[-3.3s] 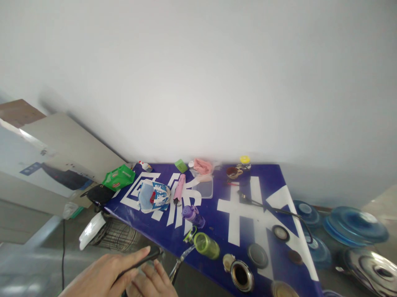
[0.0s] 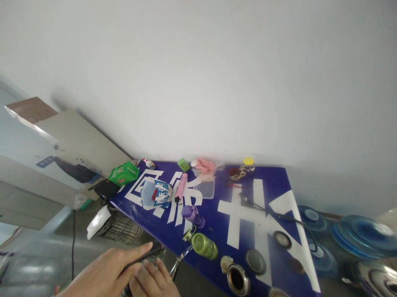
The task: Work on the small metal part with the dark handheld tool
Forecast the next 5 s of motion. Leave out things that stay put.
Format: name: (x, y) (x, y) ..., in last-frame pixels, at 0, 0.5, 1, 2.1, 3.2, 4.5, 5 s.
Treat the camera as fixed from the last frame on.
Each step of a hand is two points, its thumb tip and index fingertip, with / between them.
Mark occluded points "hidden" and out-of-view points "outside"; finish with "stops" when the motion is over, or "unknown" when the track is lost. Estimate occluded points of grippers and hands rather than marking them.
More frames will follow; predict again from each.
steel kettle with black handle: (145, 275) (147, 277) (158, 278) outside outside outside outside
left hand: (136, 263)/(149, 247) (142, 263)/(153, 247) (149, 267)/(158, 249) outside/(186, 282) outside/(187, 285) outside/(190, 284) outside/(188, 282)
right hand: (132, 289)/(131, 280) (136, 296)/(135, 279) (149, 293)/(148, 277) outside outside outside outside

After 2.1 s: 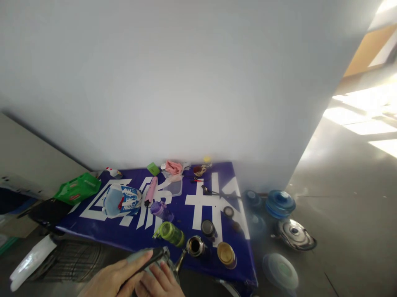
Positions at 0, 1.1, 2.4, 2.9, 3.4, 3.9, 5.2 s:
steel kettle with black handle: (151, 276) (149, 281) (148, 282) (148, 284) stops
left hand: (138, 276)/(152, 254) (142, 271)/(153, 254) (143, 265)/(155, 250) (142, 267)/(153, 250) (144, 268)/(153, 252) (144, 266)/(155, 250) (147, 263)/(157, 250)
right hand: (136, 293)/(135, 285) (136, 296)/(132, 287) outside/(133, 286) outside/(131, 287) outside/(132, 290) outside/(132, 287) outside/(134, 284)

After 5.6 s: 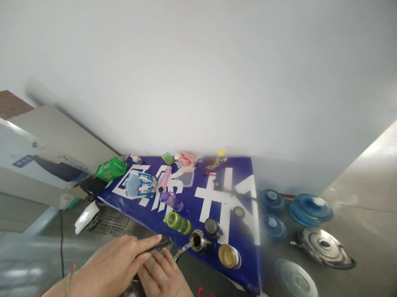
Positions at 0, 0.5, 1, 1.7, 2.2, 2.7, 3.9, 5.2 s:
steel kettle with black handle: (147, 272) (147, 274) (147, 274) (148, 274) (147, 277) (147, 278) (151, 289) (183, 285)
left hand: (145, 254)/(158, 241) (145, 254)/(158, 240) (145, 254)/(158, 241) (146, 254)/(159, 240) (147, 255)/(161, 240) (148, 254)/(160, 240) (143, 272)/(152, 251) (201, 255)/(209, 246)
right hand: (139, 281)/(135, 265) (139, 283)/(135, 266) (139, 285)/(135, 268) (141, 286)/(136, 268) outside/(137, 270) outside/(138, 271) outside/(141, 282) outside/(183, 265)

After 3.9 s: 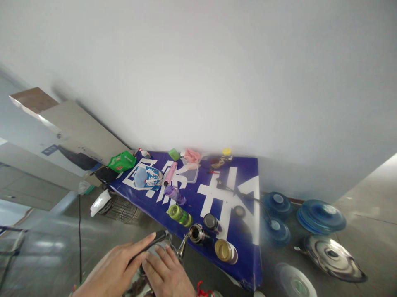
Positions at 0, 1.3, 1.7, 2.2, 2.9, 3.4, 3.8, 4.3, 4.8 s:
steel kettle with black handle: (151, 268) (178, 268) (179, 271) (181, 271) (182, 269) stops
left hand: (145, 252)/(154, 236) (196, 245)/(205, 238) (203, 242)/(210, 238) (204, 242)/(211, 238) (208, 241)/(215, 239) (213, 242)/(218, 238) stops
right hand: (142, 288)/(143, 261) (179, 282)/(180, 251) (183, 283)/(183, 250) (184, 280)/(185, 248) (187, 279)/(187, 246) (193, 288)/(188, 243) (195, 289)/(190, 244) stops

